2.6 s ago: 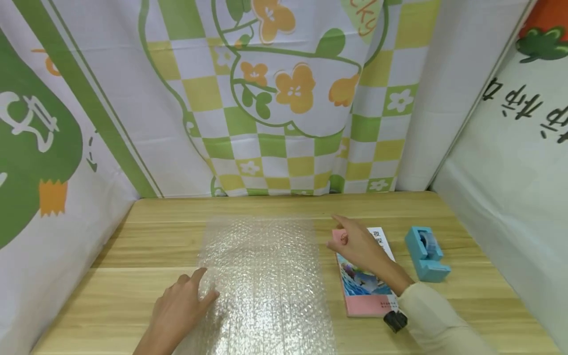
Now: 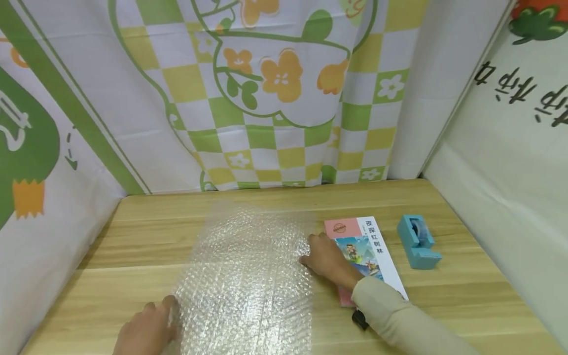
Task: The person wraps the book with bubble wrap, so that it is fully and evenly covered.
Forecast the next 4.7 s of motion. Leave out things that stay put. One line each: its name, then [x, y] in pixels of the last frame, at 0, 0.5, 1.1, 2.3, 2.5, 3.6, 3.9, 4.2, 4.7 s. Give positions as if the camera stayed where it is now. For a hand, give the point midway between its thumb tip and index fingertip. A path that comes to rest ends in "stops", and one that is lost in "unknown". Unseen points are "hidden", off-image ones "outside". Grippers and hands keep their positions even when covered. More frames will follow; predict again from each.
clear bubble wrap sheet: [248, 282] [242, 279] [234, 274] stops
left hand: [184, 317] [179, 300] [173, 279] [264, 256] [291, 258] [337, 256] [349, 264] [351, 265] [344, 264]
right hand: [308, 252] [309, 261] [305, 272] [356, 239] [367, 241] [376, 260] stops

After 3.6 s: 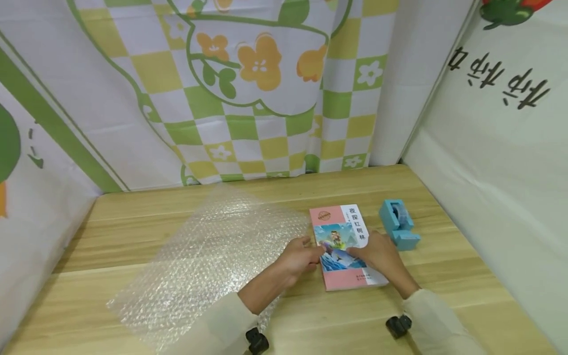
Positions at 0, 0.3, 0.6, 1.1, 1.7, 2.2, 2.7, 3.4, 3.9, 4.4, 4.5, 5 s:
pink illustrated book: [347, 247] [347, 246] [347, 246] [347, 247] [346, 247] [347, 243] [336, 238] [295, 236] [265, 243] [234, 251] [232, 251] [225, 256]
left hand: [323, 243] [334, 250] [336, 250] [330, 250] [328, 252] [326, 247] [314, 244] [274, 241] [244, 250] [214, 258] [211, 258] [207, 263]
right hand: [360, 244] [358, 244] [358, 243] [358, 244] [357, 243] [358, 239] [349, 233] [314, 229] [286, 235] [259, 245] [256, 245] [249, 253]

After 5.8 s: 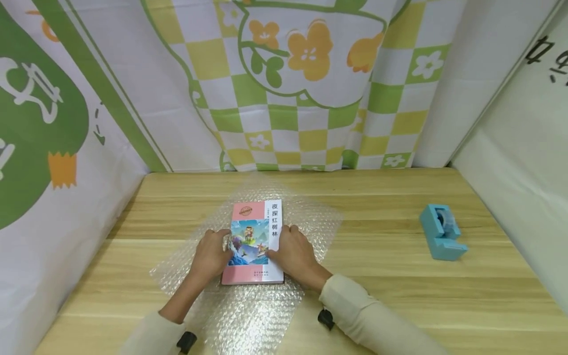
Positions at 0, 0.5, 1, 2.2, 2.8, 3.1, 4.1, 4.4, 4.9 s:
clear bubble wrap sheet: [253, 255] [253, 255] [253, 255] [251, 257] [252, 250] [253, 244] stops
right hand: [279, 242] [276, 244] [260, 292] [246, 314] [252, 263] [257, 248] [261, 245] [261, 245] [261, 240]

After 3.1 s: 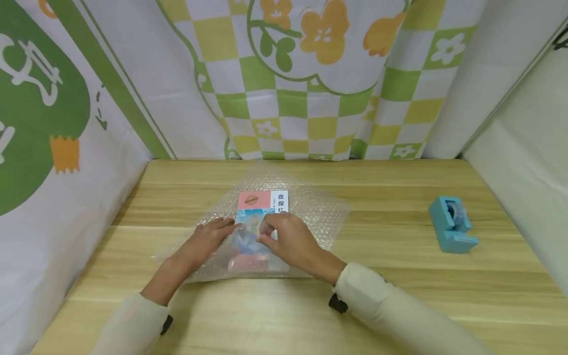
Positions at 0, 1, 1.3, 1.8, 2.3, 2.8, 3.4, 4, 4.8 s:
left hand: [239, 229] [245, 228] [246, 234] stops
right hand: [264, 238] [268, 234] [267, 234] [267, 229] [266, 221] [283, 173] [279, 168] [270, 168] [268, 194]

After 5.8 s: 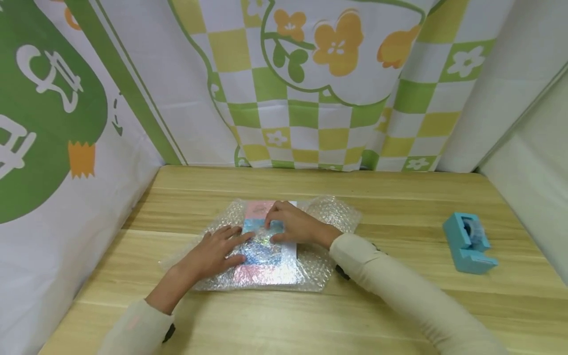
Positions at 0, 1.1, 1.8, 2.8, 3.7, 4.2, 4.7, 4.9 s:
clear bubble wrap sheet: [267, 244] [269, 244] [268, 245] [264, 245] [257, 246] stops
right hand: [273, 235] [278, 235] [335, 210] [334, 198] [282, 200] [272, 206] [266, 230] [266, 233]

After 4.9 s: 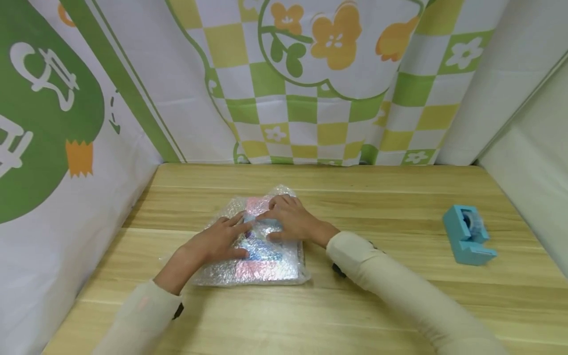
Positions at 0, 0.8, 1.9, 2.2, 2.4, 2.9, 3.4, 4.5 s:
clear bubble wrap sheet: [257, 243] [250, 242] [257, 241] [265, 239] [270, 240] stops
left hand: [257, 237] [206, 233] [221, 229] [243, 226] [259, 229] [278, 240] [283, 262] [283, 264]
right hand: [266, 228] [266, 228] [268, 228] [268, 228] [268, 228] [270, 227] [276, 219] [490, 235]

